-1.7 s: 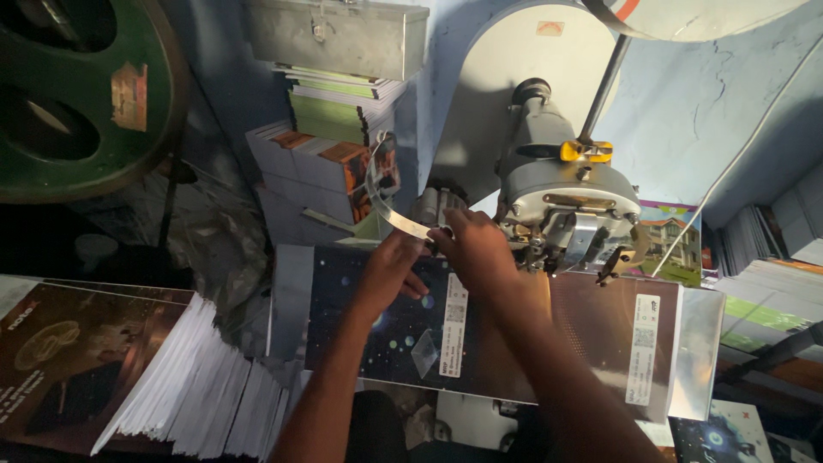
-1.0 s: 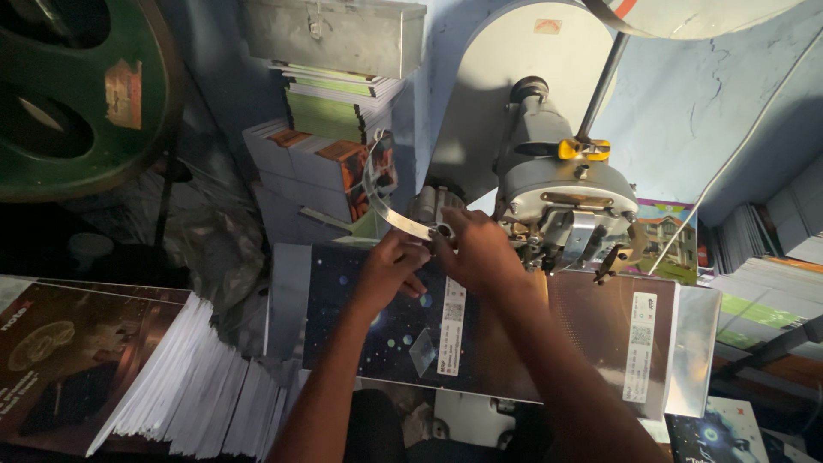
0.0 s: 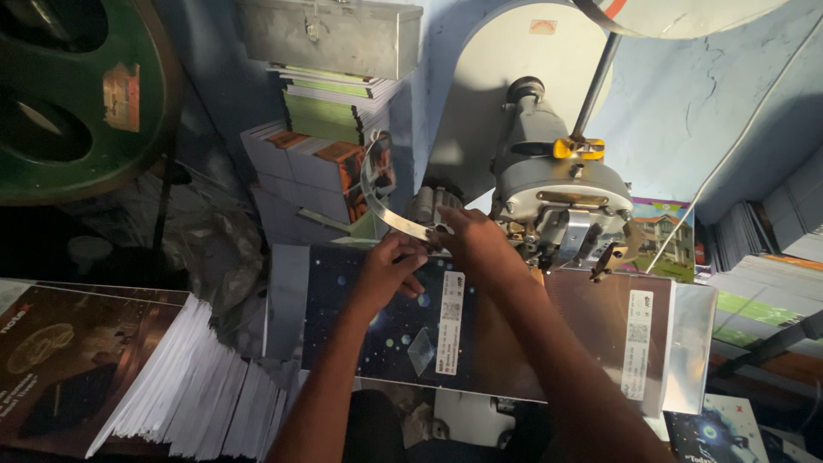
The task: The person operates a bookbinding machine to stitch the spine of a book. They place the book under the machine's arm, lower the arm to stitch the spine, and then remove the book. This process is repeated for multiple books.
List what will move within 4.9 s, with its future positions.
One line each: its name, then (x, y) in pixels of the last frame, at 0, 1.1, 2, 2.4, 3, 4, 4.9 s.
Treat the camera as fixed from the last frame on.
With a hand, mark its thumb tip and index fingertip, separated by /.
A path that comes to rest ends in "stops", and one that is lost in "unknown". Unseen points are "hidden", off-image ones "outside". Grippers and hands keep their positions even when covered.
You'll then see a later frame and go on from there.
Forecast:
right hand: (438, 238)/(439, 210) (437, 237)/(442, 204) (451, 240)/(441, 203) (434, 239)/(441, 202) (438, 237)/(442, 204) (442, 243)/(441, 208) (542, 202)/(535, 158)

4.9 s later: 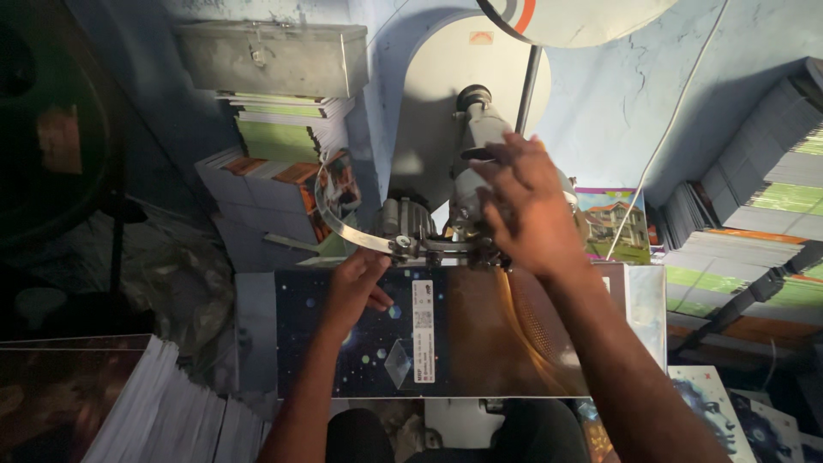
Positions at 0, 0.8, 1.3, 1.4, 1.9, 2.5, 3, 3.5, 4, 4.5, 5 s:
thin stitching wire: (383, 255) (383, 255) (344, 63) (344, 63) (448, 235) (479, 233) (481, 232) (480, 232) (482, 231) (475, 233) (474, 236)
left hand: (383, 261)/(386, 256) (383, 261)/(387, 256) (367, 256)/(365, 257) (367, 255)/(365, 259) (450, 237)/(445, 231) (492, 238)/(465, 243) (494, 234)/(464, 247) (490, 236)/(461, 249) (493, 237)/(465, 251) (495, 239)/(466, 231) (498, 244)/(468, 229)
right hand: (489, 205)/(476, 163) (535, 161)/(547, 140) (531, 171)/(531, 151) stops

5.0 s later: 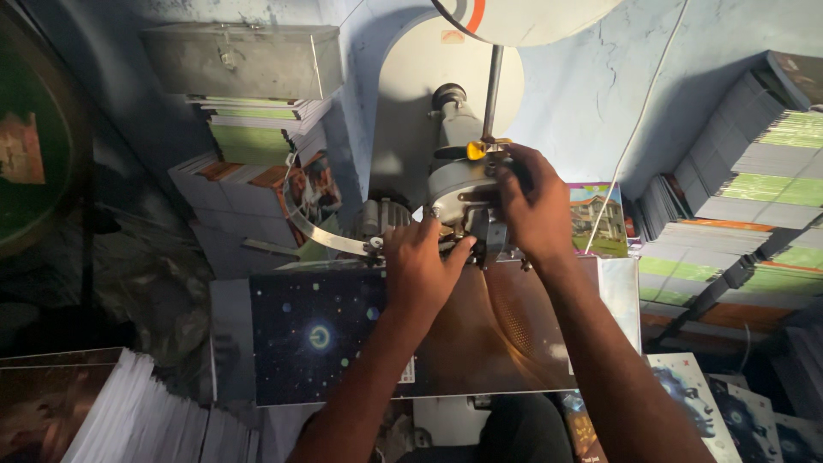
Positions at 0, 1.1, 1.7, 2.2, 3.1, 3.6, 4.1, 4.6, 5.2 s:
thin stitching wire: (450, 233) (438, 212) stops
left hand: (473, 240)/(444, 227) (438, 210)/(427, 221) (440, 212)/(428, 225) (439, 210)/(434, 224) (441, 210)/(438, 232) stops
right hand: (504, 171)/(508, 149) (500, 170)/(506, 147) (502, 172)/(507, 152) (517, 177)/(516, 158) (511, 249)/(518, 216) (494, 250)/(501, 222) (491, 243)/(492, 230) (494, 235)/(484, 236) (497, 231)/(479, 242)

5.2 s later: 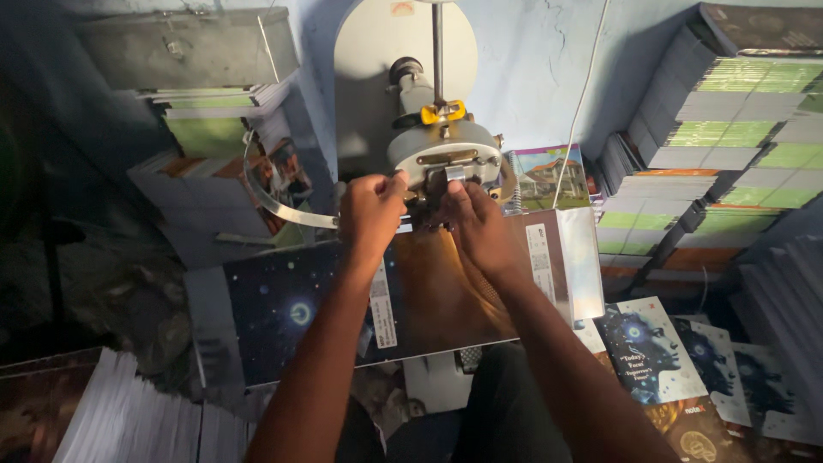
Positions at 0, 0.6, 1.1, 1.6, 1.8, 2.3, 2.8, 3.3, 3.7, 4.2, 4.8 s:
right hand: (455, 188)/(441, 202) (456, 182)/(442, 200) (454, 179)/(445, 209) (454, 180)/(446, 210) (456, 181)/(447, 211) (450, 214)/(446, 196) (455, 219)/(454, 189) (473, 222)/(469, 194) (482, 217)/(474, 214) (493, 195)/(493, 189) (483, 180)/(488, 190)

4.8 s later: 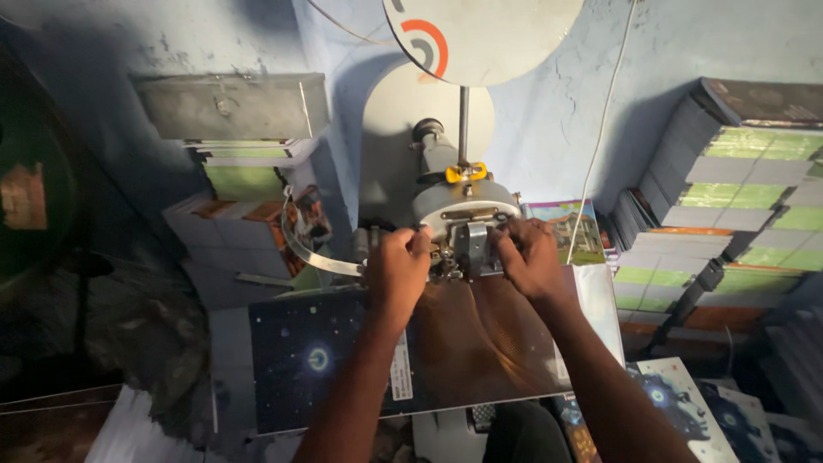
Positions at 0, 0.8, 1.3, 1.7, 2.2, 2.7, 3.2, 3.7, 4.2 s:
white wire spool disc with orange logo: (482, 32) (482, 32) (482, 32) (482, 32) outside outside outside outside outside
thin stitching wire: (423, 231) (426, 233) (300, 95) (300, 95) (300, 95) hidden hidden hidden (388, 34)
left hand: (427, 230)/(418, 250) (431, 232)/(421, 248) (430, 231)/(417, 241) (461, 134)/(443, 110) (434, 55)/(438, 63) (463, 79)/(461, 94) (478, 82)/(476, 99) (493, 88)/(495, 92) (408, 71)/(383, 37)
right hand: (498, 236)/(502, 246) (502, 239)/(501, 243) (503, 241)/(502, 245) (501, 238)/(506, 248) (503, 238)/(505, 241) (533, 183)/(517, 201) outside outside outside

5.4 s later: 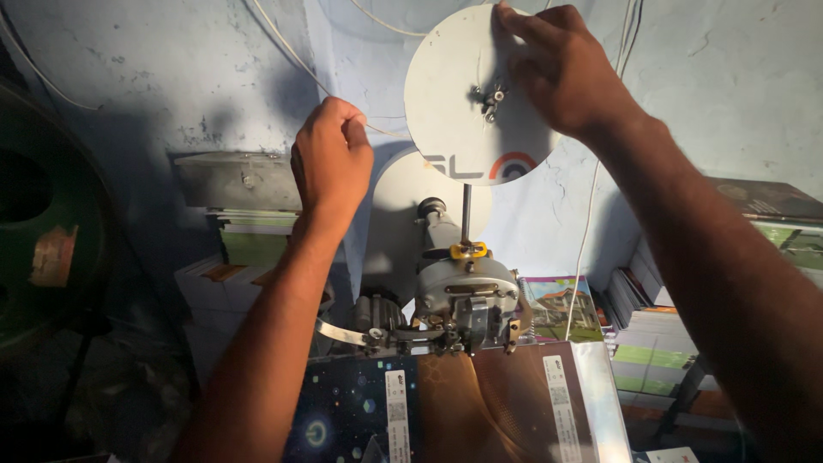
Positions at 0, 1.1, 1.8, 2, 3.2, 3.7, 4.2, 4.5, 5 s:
thin stitching wire: (370, 118) (392, 84) (359, 67) (384, 68) (417, 24) (427, 25) (439, 26) (420, 42) (403, 102)
left hand: (357, 121)/(355, 120) (388, 82)/(374, 97) (353, 71)/(343, 90) (381, 69)/(370, 84) (405, 20)/(412, 34) (444, 17)/(437, 24) (433, 34)/(439, 34) (417, 59)/(419, 61) (406, 117)/(407, 118)
right hand: (521, 69)/(509, 10) (512, 72)/(554, 31) (535, 71)/(542, 22) (530, 73)/(524, 20) (516, 67)/(529, 55) (515, 59)/(518, 25) (510, 68)/(536, 48) (506, 72)/(529, 55) (505, 80)/(525, 62)

